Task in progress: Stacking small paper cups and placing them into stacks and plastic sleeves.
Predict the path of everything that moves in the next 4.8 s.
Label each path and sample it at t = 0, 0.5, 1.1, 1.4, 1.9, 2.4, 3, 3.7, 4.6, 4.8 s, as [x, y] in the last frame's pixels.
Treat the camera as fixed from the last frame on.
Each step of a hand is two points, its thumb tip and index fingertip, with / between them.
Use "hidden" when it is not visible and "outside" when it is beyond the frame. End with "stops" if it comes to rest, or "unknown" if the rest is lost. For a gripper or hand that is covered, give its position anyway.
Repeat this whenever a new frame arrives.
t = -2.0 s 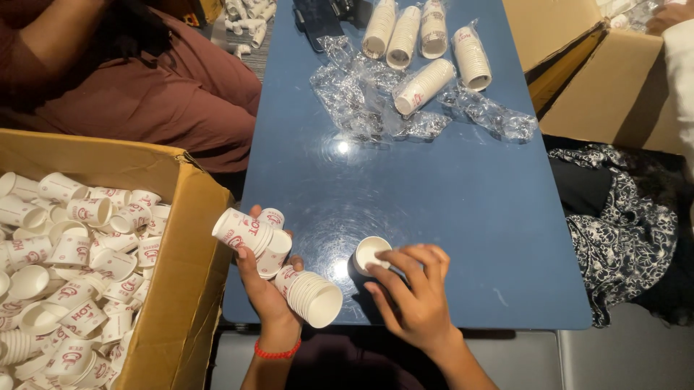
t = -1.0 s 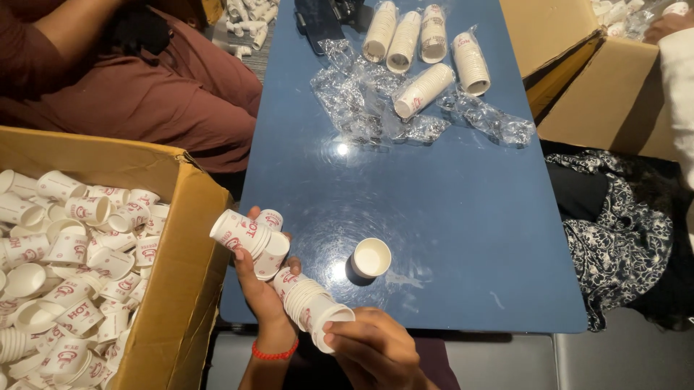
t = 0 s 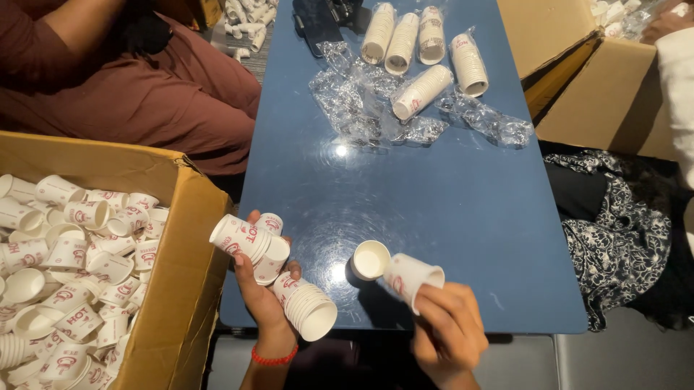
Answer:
white paper cup with red print: [412, 281] [369, 263] hidden hidden hidden hidden hidden hidden hidden hidden
white paper cup with red print: hidden hidden [321, 321] [325, 324] [382, 255] hidden hidden hidden hidden hidden
white paper cup with red print: hidden hidden hidden hidden hidden [320, 311] [392, 272] hidden hidden hidden
left hand: [235, 253]/[251, 218] [235, 253]/[251, 218] [237, 255]/[252, 219] [235, 254]/[252, 218] [232, 258]/[247, 220] [240, 257]/[247, 221] [241, 257]/[246, 221] [249, 258]/[249, 223] stops
right hand: [414, 306]/[412, 294] [374, 288]/[366, 273] [332, 334]/[319, 321] [328, 343]/[323, 336] [404, 279]/[390, 265] [317, 337]/[312, 325] [390, 294]/[390, 289] [321, 333]/[319, 325] [327, 338]/[328, 331] [325, 340]/[330, 336]

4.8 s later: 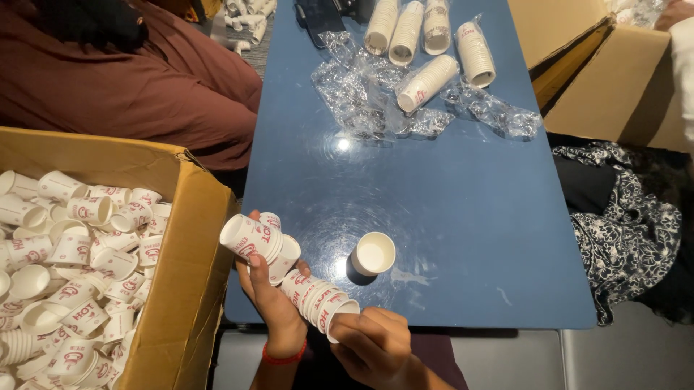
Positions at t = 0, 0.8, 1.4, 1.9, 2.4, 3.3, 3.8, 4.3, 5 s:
white paper cup with red print: [339, 316] [389, 302] [379, 244] hidden hidden hidden hidden hidden hidden
white paper cup with red print: hidden hidden hidden hidden hidden hidden [332, 306] [381, 244] hidden
right hand: [333, 333]/[338, 330] [393, 318]/[390, 314] [379, 265]/[371, 247] [324, 338]/[324, 315] [336, 330]/[329, 317] [353, 314]/[352, 298] [327, 332]/[335, 321] [388, 261]/[388, 254] [325, 335]/[332, 324]

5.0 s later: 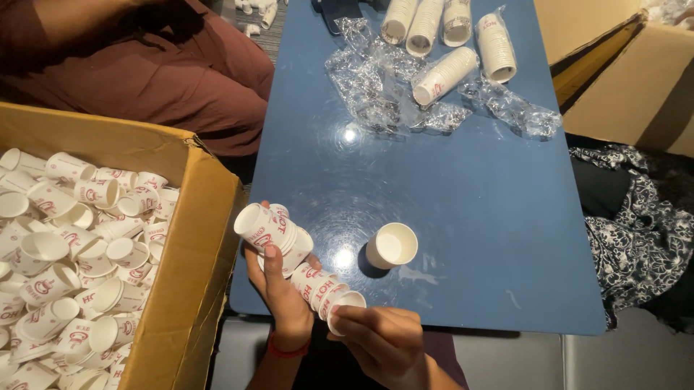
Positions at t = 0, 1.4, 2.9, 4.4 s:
bunch of nested paper cups: [287, 252] [283, 251] [302, 237] [342, 278]
left hand: [268, 242]/[266, 209] [268, 243]/[263, 208] [294, 247]/[298, 207] [374, 320]/[349, 266]
right hand: [331, 332]/[339, 322] [420, 282]/[414, 268] [388, 251]/[384, 233] [403, 308]/[390, 288]

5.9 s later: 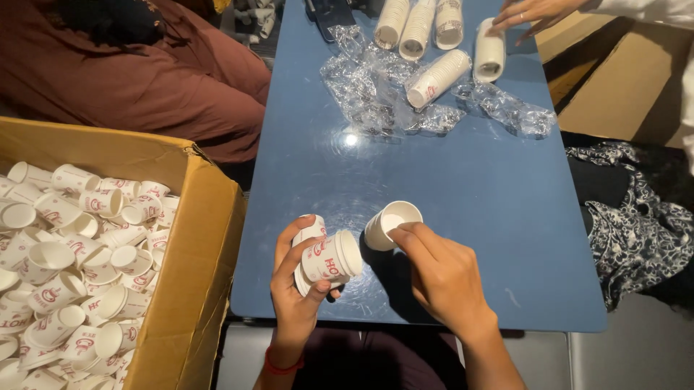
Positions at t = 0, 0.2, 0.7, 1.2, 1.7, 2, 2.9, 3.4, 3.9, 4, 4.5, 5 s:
bunch of nested paper cups: [324, 258] [325, 258] [334, 259] [349, 274] [336, 261] [337, 260] [327, 262] [330, 301] [355, 332] [349, 329] [353, 342] [352, 322]
white paper cup with red print: hidden hidden hidden [377, 284] [459, 227] [405, 239] hidden hidden hidden hidden hidden hidden
left hand: [327, 281]/[325, 241] [327, 279]/[326, 241] [343, 281]/[336, 242] [360, 303]/[357, 258] [341, 286]/[342, 248] [343, 284]/[342, 247] [347, 285]/[343, 263] [326, 336]/[334, 309] [340, 369]/[350, 323] [343, 355]/[354, 302] [348, 353]/[358, 322] [351, 335]/[358, 292]
right hand: [417, 255]/[396, 234] [403, 253]/[401, 237] [405, 266]/[416, 248] [371, 300]/[376, 291] [453, 253]/[459, 241] [407, 263]/[401, 248] [395, 268]/[389, 243] [356, 309]/[344, 305] [355, 332]/[353, 322] [357, 329]/[349, 321] [375, 353]/[381, 329] [385, 336]/[387, 332]

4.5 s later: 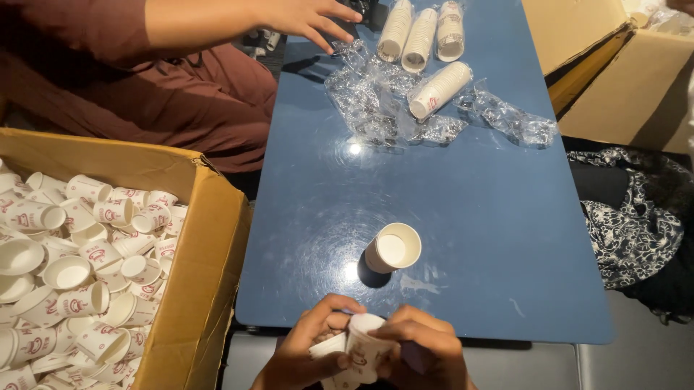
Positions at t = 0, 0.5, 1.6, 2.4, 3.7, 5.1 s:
bunch of nested paper cups: [354, 349] [353, 329] [326, 311] hidden hidden hidden
stack of white paper cups: [393, 248] [393, 248] [393, 248] [397, 244] [331, 258] [429, 306]
clear plastic sleeve: [510, 119] [510, 119] [510, 119] [510, 119] [467, 175] [357, 204]
left hand: [348, 359]/[359, 329] [351, 341]/[359, 298] [318, 301]/[340, 267] [381, 286]/[355, 224] [310, 246]/[336, 220] [384, 260]/[396, 236]
right hand: [376, 360]/[381, 336] [386, 343]/[388, 339] [365, 323]/[362, 311] [430, 242]/[421, 240] [482, 199]/[478, 183] [435, 333]/[429, 297]

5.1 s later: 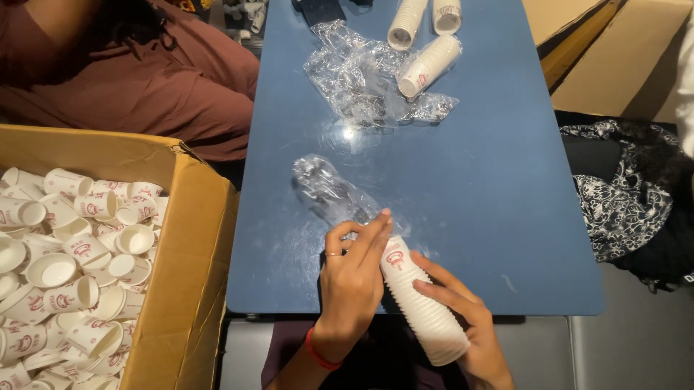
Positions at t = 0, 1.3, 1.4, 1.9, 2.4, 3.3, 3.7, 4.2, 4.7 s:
stack of white paper cups: [421, 298] [403, 289] [402, 289] [399, 276] [392, 265] [368, 267] [367, 265] [364, 249] [398, 248]
clear plastic sleeve: [338, 197] [391, 201] [387, 200] [356, 202] [355, 217] [372, 254] [367, 265] [362, 264] [400, 256]
left hand: [374, 251]/[386, 226] [411, 307]/[425, 290] [409, 309]/[425, 290] [403, 317]/[412, 303] [411, 330]/[386, 289] [355, 290]/[335, 291] [352, 292]/[340, 289] [345, 286]/[335, 282] [399, 334]/[408, 320]
right hand: [428, 324]/[421, 288] [412, 306]/[450, 274] [416, 298]/[437, 263] [396, 301]/[430, 271] [393, 298]/[417, 266] [375, 331]/[381, 333] [359, 348]/[367, 345] [359, 350]/[368, 347] [433, 306]/[426, 294]

